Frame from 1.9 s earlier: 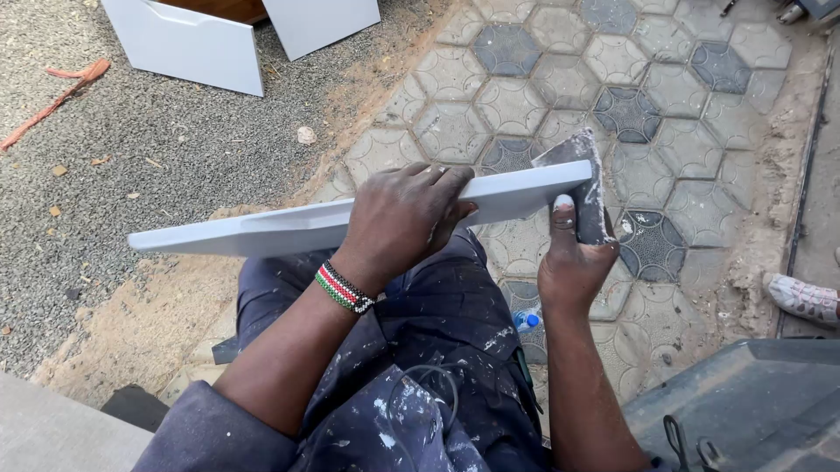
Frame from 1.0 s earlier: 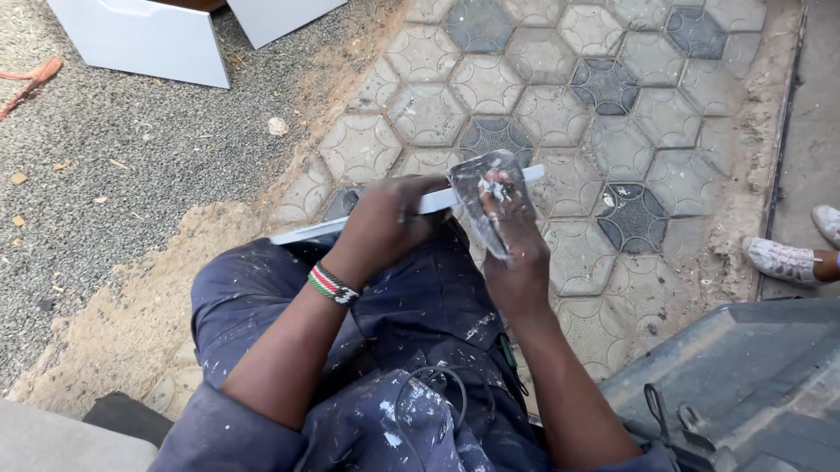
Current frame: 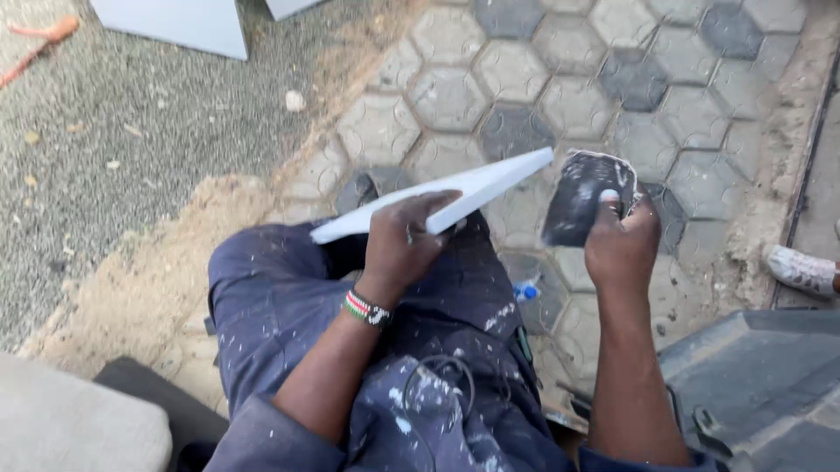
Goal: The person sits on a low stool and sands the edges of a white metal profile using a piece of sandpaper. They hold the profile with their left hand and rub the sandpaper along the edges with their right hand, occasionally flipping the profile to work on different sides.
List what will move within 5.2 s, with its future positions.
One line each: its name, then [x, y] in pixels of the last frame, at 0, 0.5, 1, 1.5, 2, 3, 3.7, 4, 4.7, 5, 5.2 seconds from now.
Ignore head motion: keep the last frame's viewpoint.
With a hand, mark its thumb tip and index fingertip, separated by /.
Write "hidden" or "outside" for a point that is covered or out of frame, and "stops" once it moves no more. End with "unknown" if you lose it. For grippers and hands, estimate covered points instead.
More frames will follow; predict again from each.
white rectangular panel: [433, 194] [427, 201] [430, 199] [426, 199] [433, 181] [293, 191] [285, 192] [282, 187] [301, 183] [311, 176] [308, 172]
dark folded sandpaper: [585, 197] [492, 270] [480, 278] [504, 254] [573, 178] [492, 208] [494, 153] [497, 165] [473, 193] [485, 196] [489, 190]
left hand: [453, 225]/[459, 190] [446, 250]/[461, 208] [458, 245]/[466, 211] [450, 248]/[463, 212] [436, 200]/[449, 164] [482, 153]/[473, 148] [468, 133]/[462, 128] [471, 138]/[471, 116] [472, 136]/[467, 124] [470, 141]/[444, 124] [477, 143]/[443, 114]
right hand: [611, 192]/[622, 177] [446, 244]/[458, 231] [432, 256]/[450, 236] [469, 223]/[479, 215] [564, 181]/[587, 184] [492, 210]/[493, 193] [497, 166]/[491, 141] [504, 171]/[503, 149] [471, 208]/[474, 195] [487, 206]/[486, 215] [490, 204]/[487, 209]

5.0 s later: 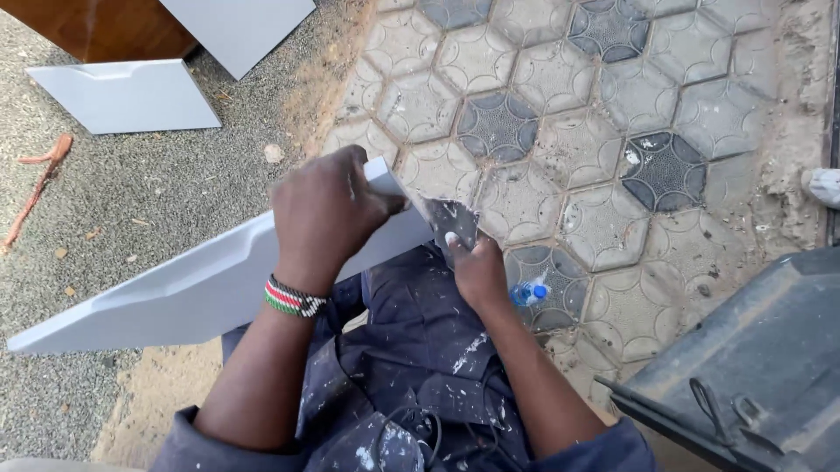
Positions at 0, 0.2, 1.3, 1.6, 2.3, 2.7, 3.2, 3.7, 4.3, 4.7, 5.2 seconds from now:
dark folded sandpaper: [446, 223] [447, 216] [427, 201] [417, 181] [420, 205] [451, 210] [403, 262] [436, 228] [424, 204] [422, 166] [430, 203]
left hand: [390, 192]/[361, 180] [400, 191]/[359, 169] [371, 175]/[369, 167] [375, 188]/[375, 166] [387, 197]/[359, 174] [395, 200]/[344, 181] [388, 198]/[373, 164] [384, 191]/[371, 163] [381, 193]/[378, 166] [373, 192]/[372, 173] [384, 198]/[380, 171]
right hand: [448, 235]/[455, 240] [448, 233]/[452, 234] [423, 215]/[424, 201] [415, 205]/[419, 201] [414, 217]/[416, 220] [459, 213]/[454, 230] [415, 254]/[405, 232] [444, 224]/[443, 186] [427, 217]/[419, 195] [424, 187]/[415, 167] [429, 215]/[418, 205]

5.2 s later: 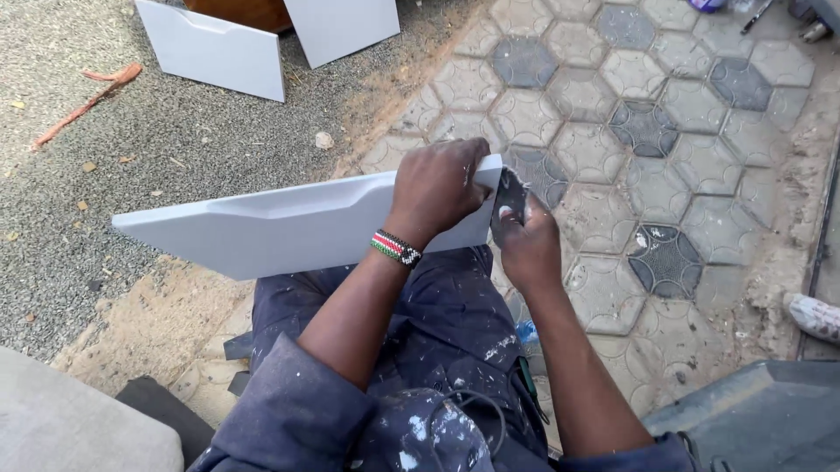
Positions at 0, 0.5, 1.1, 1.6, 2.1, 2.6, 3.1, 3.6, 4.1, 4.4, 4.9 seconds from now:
white rectangular panel: [322, 226] [312, 236] [196, 239] [232, 289] [234, 301] [241, 308] [218, 316] [224, 305] [224, 272] [229, 269] [243, 246]
dark folded sandpaper: [511, 201] [505, 169] [474, 181] [445, 238] [438, 250] [485, 233] [466, 240] [512, 223] [453, 244] [457, 243] [433, 226]
left hand: [475, 185]/[478, 162] [439, 199]/[422, 176] [371, 206]/[332, 186] [401, 249]/[377, 232] [395, 252]/[382, 244] [405, 266]/[386, 245] [409, 259]/[390, 250] [401, 267]/[374, 248] [371, 236]/[352, 250] [347, 215]/[343, 244] [359, 191]/[359, 224]
right hand: [508, 210]/[498, 201] [497, 180]/[504, 156] [471, 189]/[470, 172] [455, 262]/[432, 242] [449, 273]/[420, 248] [498, 241]/[491, 233] [487, 264]/[466, 242] [534, 209]/[531, 210] [435, 260]/[453, 245] [429, 254]/[454, 251] [405, 239]/[435, 241]

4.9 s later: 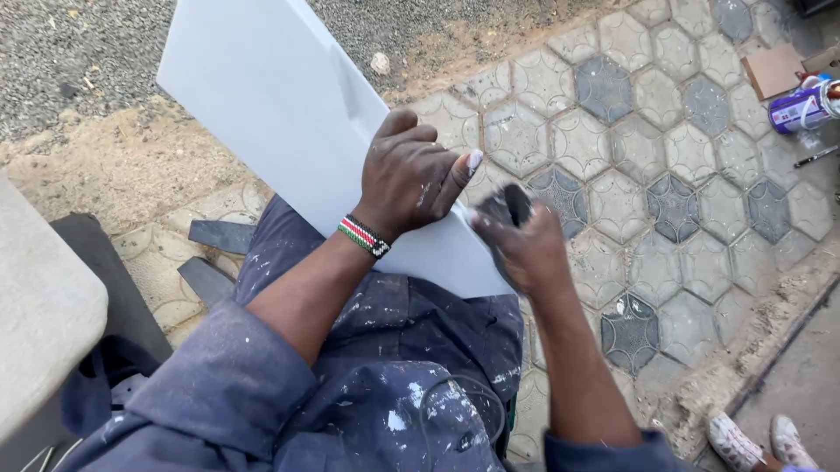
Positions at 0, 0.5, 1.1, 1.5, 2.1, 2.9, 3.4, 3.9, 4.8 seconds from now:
dark folded sandpaper: [504, 220] [503, 222] [483, 203] [517, 265] [528, 243] [529, 265] [498, 226] [505, 242] [495, 252]
left hand: [476, 152]/[443, 183] [472, 159]/[440, 185] [467, 158]/[432, 185] [473, 161]/[437, 182] [473, 185]/[444, 187] [466, 244]/[448, 196] [469, 246]/[446, 193] [469, 245]/[448, 195] [457, 243]/[443, 198]
right hand: [469, 219]/[495, 236] [475, 229]/[494, 238] [445, 204]/[470, 217] [521, 238]/[525, 247] [524, 249]/[536, 223] [507, 264]/[515, 253] [479, 222]/[479, 208] [482, 242]/[484, 223] [481, 240]/[483, 233]

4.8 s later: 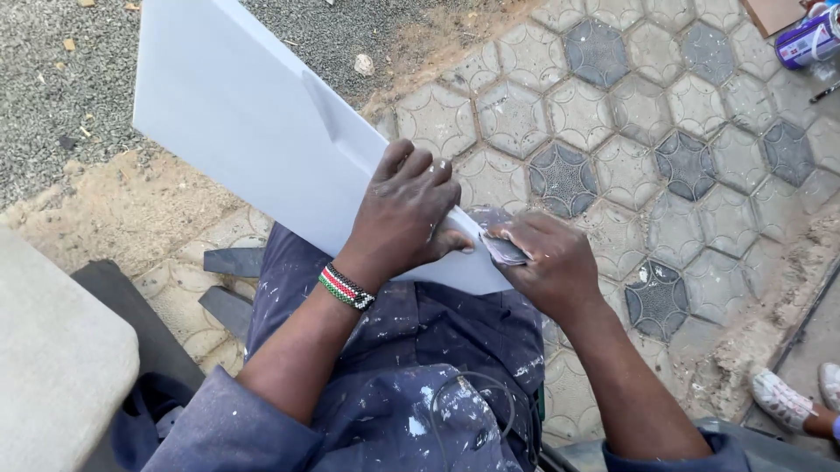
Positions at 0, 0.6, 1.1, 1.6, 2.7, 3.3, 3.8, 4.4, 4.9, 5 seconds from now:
white rectangular panel: [299, 160] [313, 150] [313, 148] [311, 157] [308, 173] [289, 176] [287, 185] [275, 191] stops
dark folded sandpaper: [505, 249] [505, 254] [483, 225] [509, 244] [482, 226] [504, 312] [552, 335] [539, 303] stops
left hand: [466, 245]/[444, 203] [470, 248]/[447, 207] [466, 242]/[450, 207] [479, 251]/[452, 207] [469, 216]/[445, 209] [467, 262]/[432, 215] [471, 267]/[427, 220] [460, 271]/[419, 232] [439, 228]/[429, 229] [429, 230]/[439, 220]
right hand: [489, 239]/[490, 232] [492, 250]/[496, 237] [458, 229]/[474, 214] [484, 244]/[493, 231] [459, 235]/[472, 216] [489, 318]/[494, 308] [537, 347]/[531, 323] [530, 248]/[517, 226] [526, 262]/[530, 225] [534, 253]/[532, 220]

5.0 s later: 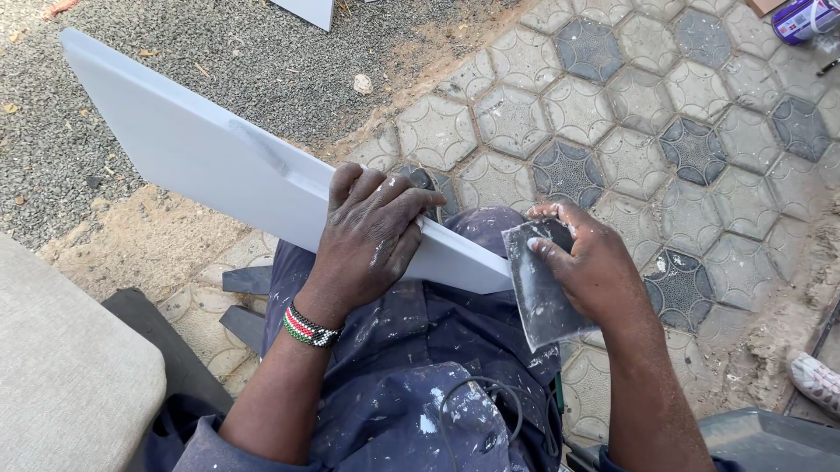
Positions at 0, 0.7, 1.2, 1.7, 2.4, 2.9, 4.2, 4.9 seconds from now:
white rectangular panel: [278, 187] [290, 179] [291, 174] [294, 168] [299, 166] [297, 165] [293, 168] [284, 165]
dark folded sandpaper: [545, 285] [521, 243] [521, 244] [502, 250] [514, 255] [502, 238] [496, 241] [505, 251]
left hand: [425, 220]/[434, 210] [459, 259]/[442, 215] [470, 259]/[453, 212] [470, 238]/[449, 218] [470, 251]/[477, 175] [469, 227]/[475, 178] [463, 224]/[472, 174] [464, 214]/[472, 178]
right hand: [534, 238]/[529, 207] [510, 248]/[504, 232] [524, 254]/[518, 238] [509, 295]/[492, 248] [520, 295]/[513, 263] [497, 269]/[484, 234] [486, 255]/[483, 228] [489, 275]/[478, 241]

